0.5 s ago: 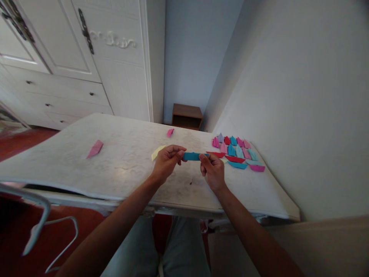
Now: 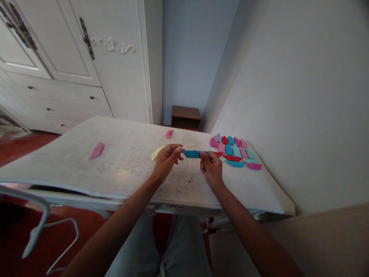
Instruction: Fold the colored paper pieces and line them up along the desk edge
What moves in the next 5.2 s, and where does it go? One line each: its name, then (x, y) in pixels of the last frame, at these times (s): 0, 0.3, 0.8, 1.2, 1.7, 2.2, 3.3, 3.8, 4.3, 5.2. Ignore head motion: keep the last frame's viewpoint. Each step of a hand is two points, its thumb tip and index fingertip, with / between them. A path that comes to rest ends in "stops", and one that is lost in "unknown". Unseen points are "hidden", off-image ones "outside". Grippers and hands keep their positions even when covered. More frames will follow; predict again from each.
blue paper boat: (194, 154) (193, 157) (196, 159) (246, 173) (254, 174) (257, 174) stops
lavender paper boat: hidden (169, 149) (169, 149) (169, 149) (169, 149) (169, 149) (169, 149) (169, 149) (169, 149) (164, 171)
left hand: (182, 147)/(183, 148) (189, 156)/(187, 155) (195, 157)/(191, 158) (243, 169)/(243, 170) (252, 174)/(251, 173) (250, 173)/(248, 175) (252, 162)/(249, 164) (172, 175)/(170, 180) (146, 173)/(148, 179) (146, 176)/(149, 176)
right hand: (201, 152)/(203, 162) (199, 155)/(202, 164) (202, 181)/(199, 184) (202, 189)/(198, 188) (201, 189)/(198, 184) (202, 189)/(198, 182) (203, 188)/(199, 189) (204, 184)/(198, 183) (178, 158)/(168, 148) (174, 173)/(171, 168)

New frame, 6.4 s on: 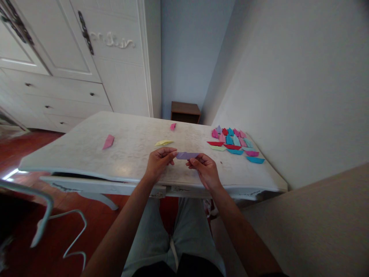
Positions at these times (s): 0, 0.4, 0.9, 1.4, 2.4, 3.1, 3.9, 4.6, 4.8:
lavender paper boat: (187, 155) (211, 156) (238, 158) (237, 158) stops
magenta paper boat: (173, 126) (173, 126) (173, 126) (173, 126) (173, 126) (173, 126) (174, 127) (197, 150) (199, 154)
left hand: (178, 153)/(176, 151) (175, 150)/(177, 152) (176, 149)/(176, 151) (177, 151)/(177, 152) (176, 149)/(176, 151) (178, 146)/(179, 151) (174, 130)/(174, 130) (195, 151)/(195, 150) (197, 154)/(196, 154)
right hand: (190, 159)/(191, 158) (216, 157)/(217, 160) (246, 159)/(246, 164) (230, 167)/(228, 161) (234, 166)/(230, 160) (210, 164)/(206, 166) (211, 160)/(207, 161) (210, 160)/(206, 160) (210, 160)/(206, 157)

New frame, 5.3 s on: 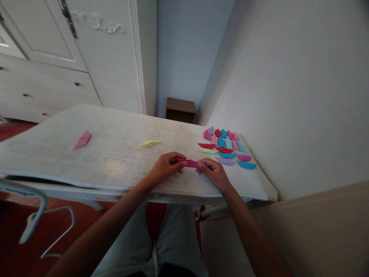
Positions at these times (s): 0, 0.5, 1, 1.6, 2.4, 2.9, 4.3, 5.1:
magenta paper boat: (191, 163) (191, 161) (191, 160) (201, 154) (210, 159) (211, 158) stops
left hand: (188, 164)/(186, 160) (184, 159)/(184, 161) (183, 158)/(182, 158) (197, 152)/(194, 152) (206, 164)/(209, 164) (206, 160)/(209, 161) (204, 158)/(204, 157) (203, 157)/(204, 158)
right hand: (198, 163)/(197, 169) (200, 161)/(199, 168) (201, 161)/(200, 169) (193, 173)/(193, 177) (194, 172)/(193, 175) (194, 169)/(193, 173) (226, 169)/(224, 168) (229, 168)/(228, 166)

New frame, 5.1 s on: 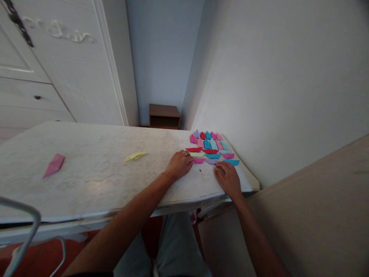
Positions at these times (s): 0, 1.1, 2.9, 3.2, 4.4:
pink paper boat: (54, 165) (54, 165) hidden (42, 169) (178, 170)
left hand: (192, 162)/(193, 162) (185, 169)/(186, 170) unknown
right hand: (217, 168)/(215, 167) (215, 172)/(212, 167) (38, 186)/(52, 186) (46, 165)/(37, 163) (187, 169)/(190, 168)

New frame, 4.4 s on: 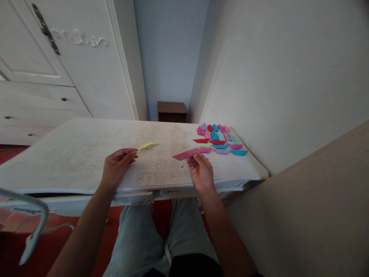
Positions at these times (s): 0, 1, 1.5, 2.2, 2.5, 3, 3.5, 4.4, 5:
pink paper boat: (186, 155) (236, 157) (230, 159) (234, 159) stops
yellow paper boat: (147, 145) (147, 145) (147, 145) (147, 145) (147, 145) (144, 142) (177, 159) (210, 157) (213, 155)
left hand: (137, 153)/(137, 151) (138, 154)/(135, 151) (137, 153)/(134, 150) (138, 152)/(137, 150) (144, 153)/(137, 143) (139, 143)/(141, 147) (170, 161)/(167, 158) (205, 156)/(205, 157) (213, 157)/(211, 152)
right hand: (194, 154)/(197, 154) (241, 157)/(243, 154) (232, 163)/(228, 158) (209, 163)/(208, 168) (194, 165)/(197, 171) (196, 166)/(198, 172) (197, 165)/(199, 171) (200, 177)/(203, 182) (200, 174)/(203, 181)

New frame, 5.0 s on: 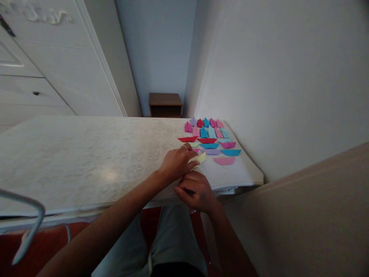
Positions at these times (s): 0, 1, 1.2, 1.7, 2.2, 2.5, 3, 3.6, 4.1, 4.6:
left hand: (197, 161)/(196, 154) (195, 161)/(195, 159) (196, 162)/(197, 156) (188, 154)/(186, 154) (129, 164)/(121, 174) (103, 162)/(99, 174) (99, 159)/(96, 172) (102, 159)/(100, 172) (105, 159)/(103, 172) (108, 160)/(105, 171)
right hand: (176, 188)/(181, 195) (176, 184)/(179, 191) (176, 183)/(180, 191) (176, 182)/(180, 190) (164, 169)/(166, 179) (129, 157)/(132, 168) (123, 161)/(127, 172) (118, 167)/(124, 176) (119, 171)/(122, 177) (118, 172)/(123, 175)

